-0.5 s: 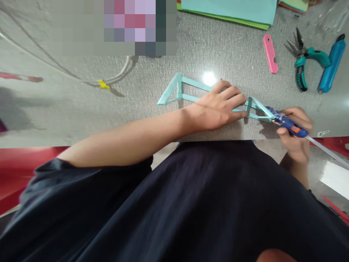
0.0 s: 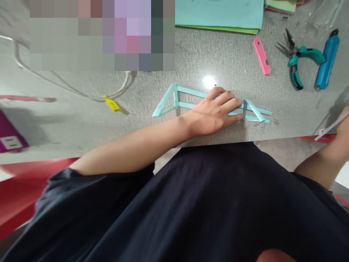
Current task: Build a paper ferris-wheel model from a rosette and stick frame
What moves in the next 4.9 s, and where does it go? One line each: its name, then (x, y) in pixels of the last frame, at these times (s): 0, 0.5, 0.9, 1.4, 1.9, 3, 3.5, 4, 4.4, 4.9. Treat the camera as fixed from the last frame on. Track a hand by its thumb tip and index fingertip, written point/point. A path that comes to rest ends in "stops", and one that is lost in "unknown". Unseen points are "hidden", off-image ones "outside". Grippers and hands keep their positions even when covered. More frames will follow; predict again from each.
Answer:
light blue paper-stick triangle: (252, 112) (252, 112) (253, 113) (253, 112) (253, 110) (255, 108) (254, 107) (255, 105) (253, 106) (252, 107)
left hand: (230, 116)/(242, 115) (231, 120)/(244, 114) (239, 118)/(242, 113) (236, 114)/(242, 114) (235, 115)/(245, 113) (232, 114)/(244, 116) (154, 122)/(148, 120) (152, 103)/(175, 105) (171, 103)/(180, 106) (171, 105)/(182, 109)
right hand: (337, 106)/outside (299, 97)/(297, 95) (250, 110)/(253, 113) (254, 101)/(255, 107) (250, 105)/(249, 109) (246, 107)/(243, 107) (245, 115)/(238, 105) (237, 118)/(239, 103) (238, 118)/(238, 108) (244, 109)/(240, 110)

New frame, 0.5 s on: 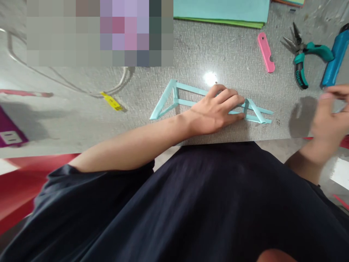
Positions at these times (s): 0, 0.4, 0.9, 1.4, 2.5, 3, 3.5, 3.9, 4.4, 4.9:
light blue paper-stick triangle: (253, 112) (255, 113) (255, 111) (255, 110) (257, 108) (256, 106) (257, 105) (255, 105) stops
left hand: (232, 119)/(246, 113) (240, 117)/(244, 112) (237, 113)/(244, 113) (236, 115)/(246, 112) (233, 113)/(246, 115) (152, 120)/(147, 118) (150, 102)/(174, 103) (170, 101)/(180, 103) (171, 103)/(182, 107) (168, 102)/(180, 91)
right hand: (303, 97)/(301, 95) (252, 109)/(254, 112) (256, 100)/(256, 106) (252, 104)/(250, 108) (248, 106)/(244, 105) (246, 114)/(240, 103) (238, 117)/(240, 102) (239, 117)/(240, 106) (245, 108)/(241, 109) (244, 109)/(242, 107)

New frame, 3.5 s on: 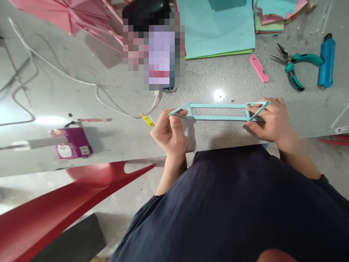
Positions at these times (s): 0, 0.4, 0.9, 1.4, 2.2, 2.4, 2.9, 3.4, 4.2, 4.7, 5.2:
light blue paper-stick triangle: (256, 109) (255, 110) (253, 112) (253, 112) (252, 112) (252, 113) (254, 111) (254, 109) (256, 96) (253, 98) (253, 98)
light blue two-rail paper frame: (221, 112) (221, 111) (221, 111) (220, 110) (221, 113) (222, 114) (222, 114) (222, 113) (226, 104) stops
left hand: (172, 115)/(188, 116) (185, 114)/(192, 116) (186, 116)/(194, 119) (183, 115)/(192, 106) (193, 114)/(187, 111) (192, 117)/(190, 112) (194, 119)/(194, 113) (193, 116)/(192, 115) (194, 110)/(195, 106) (187, 103)/(187, 97) (186, 104)/(192, 103)
right hand: (242, 123)/(244, 109) (243, 122)/(244, 113) (248, 114)/(245, 116) (247, 115)/(246, 113) (249, 115)/(246, 115) (250, 115)/(247, 115) (250, 114)/(246, 113) (249, 112)/(245, 111) (252, 105)/(246, 105) stops

